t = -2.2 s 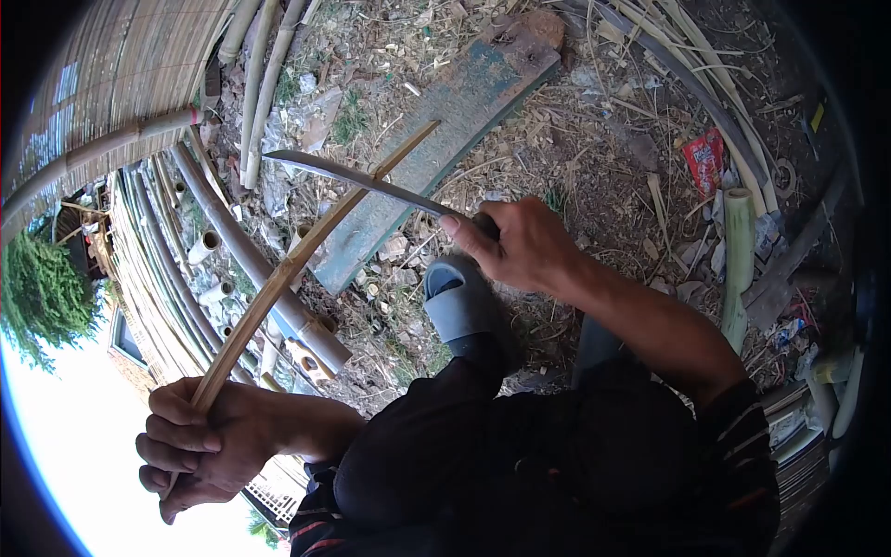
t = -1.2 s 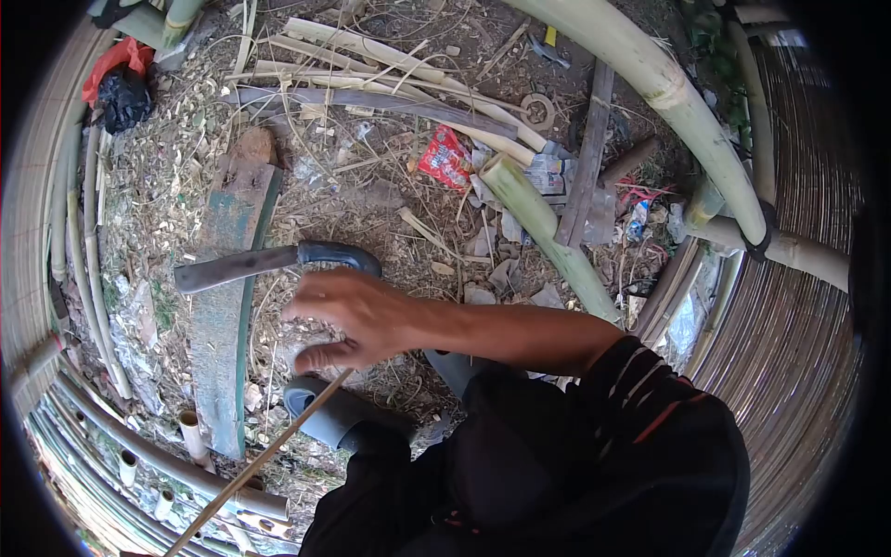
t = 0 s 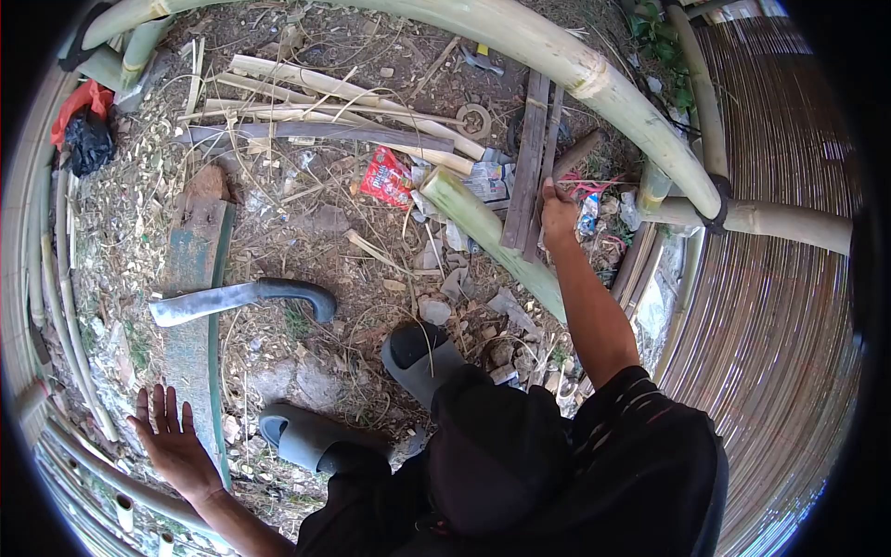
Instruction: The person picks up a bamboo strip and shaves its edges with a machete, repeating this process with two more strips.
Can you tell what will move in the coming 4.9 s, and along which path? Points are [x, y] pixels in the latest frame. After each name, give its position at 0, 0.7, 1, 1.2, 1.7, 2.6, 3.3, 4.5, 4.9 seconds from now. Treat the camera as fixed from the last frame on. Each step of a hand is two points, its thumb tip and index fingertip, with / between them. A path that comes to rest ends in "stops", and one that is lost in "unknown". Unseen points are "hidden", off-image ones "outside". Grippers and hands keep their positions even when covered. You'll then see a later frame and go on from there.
machete with black handle: [246, 292] [246, 292] [246, 292] [246, 292] [246, 292] [246, 292] [271, 272] [186, 394] [201, 407]
narrow bamboo strip: [550, 150] [545, 149] [545, 148] [543, 143] [520, 150] stops
bamboo strip with grey back: [320, 130] [320, 130] [320, 130] [320, 130] [301, 133] [207, 338] [98, 435] [147, 448] [154, 447]
right hand: [549, 178]/[543, 183] [547, 172]/[543, 178] [545, 171]/[542, 179] [544, 169]/[540, 176] [443, 153]/[448, 138] [283, 317]/[300, 350] [297, 308]/[286, 276] [186, 425]/[223, 398] [212, 398]/[249, 375]

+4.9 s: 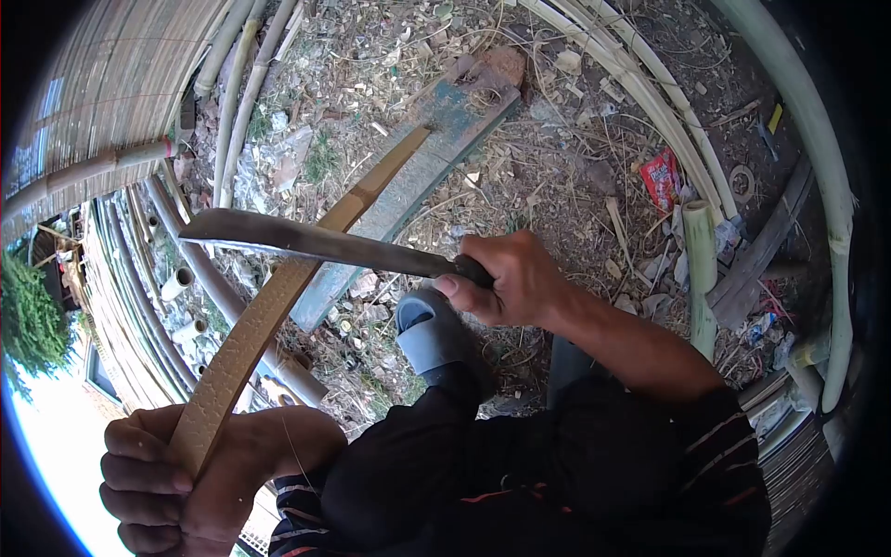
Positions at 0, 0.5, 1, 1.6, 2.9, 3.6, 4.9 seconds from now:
machete with black handle: [355, 251] [331, 269] [371, 211] [429, 160] [418, 167] [353, 272] [341, 226]
bamboo strip with grey back: [303, 267] [270, 280] [289, 266] [297, 241] [323, 246] [326, 255] [269, 243]
left hand: [132, 543]/[180, 520] [101, 481]/[150, 478] [107, 489]/[160, 486] [103, 487]/[153, 483] outside/[208, 539] outside [97, 494]/[100, 458]
right hand: [442, 266]/[481, 266] [390, 311]/[441, 296] [422, 279]/[470, 266] [470, 208]/[509, 224] [464, 206]/[505, 224] [462, 281]/[507, 286] [427, 278]/[479, 282]

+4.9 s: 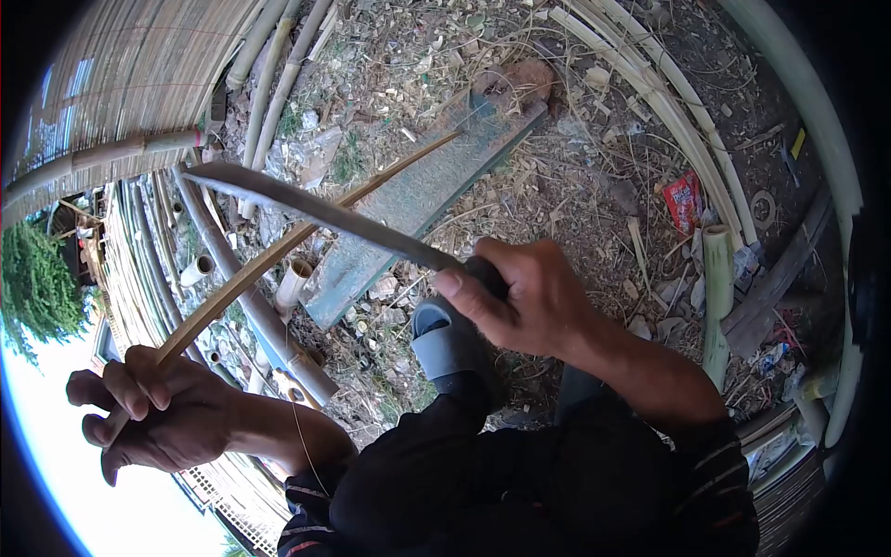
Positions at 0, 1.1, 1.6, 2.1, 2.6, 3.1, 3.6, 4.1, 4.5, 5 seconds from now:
machete with black handle: [365, 228] [496, 155] [521, 185] [517, 185] [519, 187] [289, 366] [337, 278] [401, 220] [444, 201] [329, 357]
bamboo strip with grey back: [292, 240] [300, 213] [366, 211] [358, 158] [233, 265] [251, 318] [279, 313] [285, 297] [283, 304] [315, 338]
left hand: [97, 462]/[105, 428] [110, 399]/[126, 353] [282, 300]/[274, 310] [355, 179]/[345, 170] [95, 351]/[136, 284] [99, 529]/[143, 499] [124, 524]/[172, 499] [113, 501]/[162, 480] [119, 520]/[167, 494] outside/[243, 555]
right hand: [444, 286]/[495, 293] [526, 189]/[555, 229] [532, 238]/[564, 261] [531, 238]/[560, 261] [531, 247]/[559, 261] [383, 386]/[433, 351] [400, 326]/[458, 320] [444, 263]/[489, 273] [484, 240]/[530, 265] [421, 359]/[483, 350]

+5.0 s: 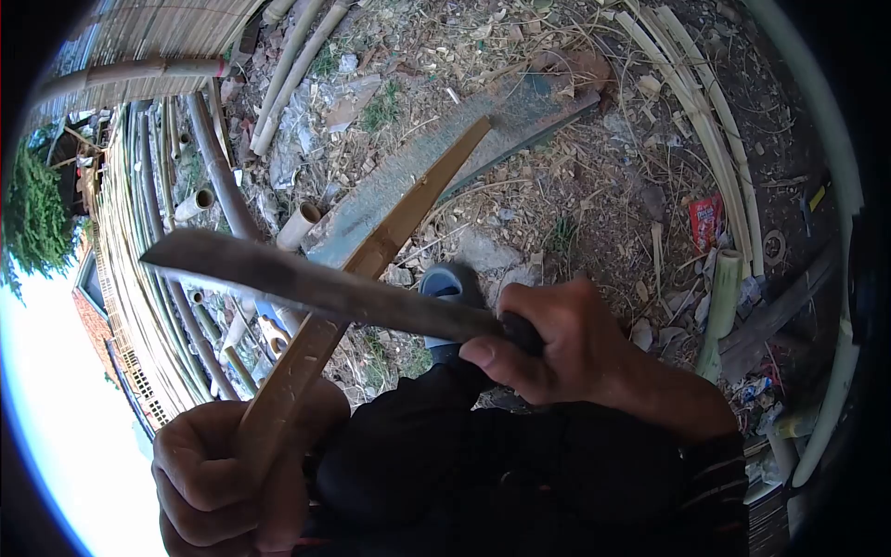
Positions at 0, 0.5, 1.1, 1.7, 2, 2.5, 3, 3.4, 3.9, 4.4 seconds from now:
machete with black handle: [362, 299] [469, 153] [510, 146] [417, 182] [508, 147] [335, 323] [418, 217] [505, 154] [452, 169] [427, 203]
bamboo strip with grey back: [359, 272] [353, 239] [319, 231] [310, 215] [325, 201] [321, 241] [351, 218] [330, 214] [348, 254] [350, 248]
left hand: outside/[238, 541] outside/[203, 516] [119, 535]/[144, 466] [80, 463]/[127, 399] [69, 450]/[113, 382] [87, 502]/[163, 484] [84, 478]/[162, 469] [69, 439]/[131, 430] [122, 521]/[124, 522] [135, 512]/[115, 517]
right hand: [475, 313]/[529, 316] [509, 213]/[547, 235] [535, 187]/[566, 232] [465, 241]/[504, 264] [522, 195]/[548, 235] [468, 319]/[520, 315] [497, 257]/[542, 269] [530, 224]/[559, 242] [522, 242]/[557, 274] [496, 267]/[528, 279]

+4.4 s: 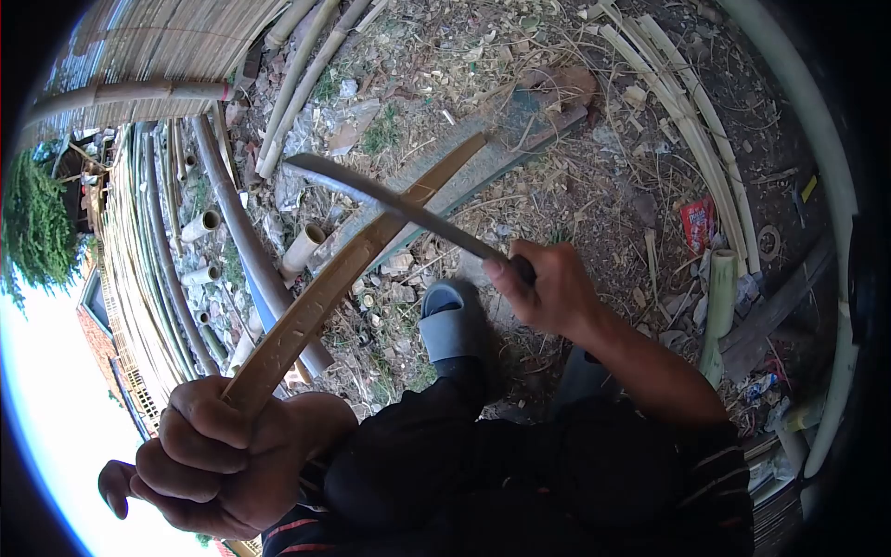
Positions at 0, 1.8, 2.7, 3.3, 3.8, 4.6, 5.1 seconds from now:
machete with black handle: [425, 219] [522, 164] [551, 175] stops
bamboo strip with grey back: [355, 255] [405, 332] [785, 359] [791, 321] [800, 320] [794, 322] [788, 315]
left hand: [144, 491]/[123, 494] [83, 450]/[55, 442] [324, 153]/[380, 134] [318, 167]/[349, 142] [306, 179]/[330, 156] [315, 181]/[333, 158] [292, 197]/[317, 168]
right hand: [489, 274]/[522, 286] [589, 203]/[607, 187] [769, 365]/[765, 363] [779, 333]/[786, 335] [776, 331]/[782, 332] [766, 346]/[771, 354] [738, 236]/[751, 226]

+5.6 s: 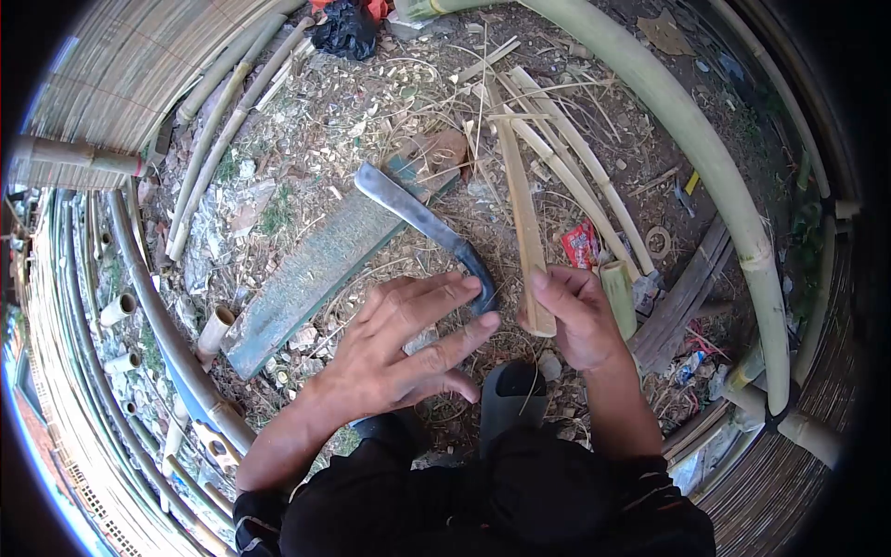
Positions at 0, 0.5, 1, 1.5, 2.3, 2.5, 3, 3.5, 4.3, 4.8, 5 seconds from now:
machete with black handle: [432, 226] [424, 216] [439, 231] [233, 349] [319, 249] [325, 260] [353, 267] [260, 421] [306, 324] [379, 248] [384, 246]
pale bamboo strip: [521, 202] [232, 262] [204, 283] [217, 289] [232, 298] [242, 304] [245, 304] [275, 331] [261, 312] [244, 313] [230, 322]
right hand: [537, 272]/[517, 294] [443, 281]/[459, 258] [457, 289]/[458, 271] [314, 378]/[337, 327] [351, 280]/[384, 291] [364, 298]/[391, 289] [390, 286]/[423, 297] [347, 399]/[389, 372] [374, 331]/[413, 328] [405, 269]/[440, 292] [407, 264]/[437, 295]

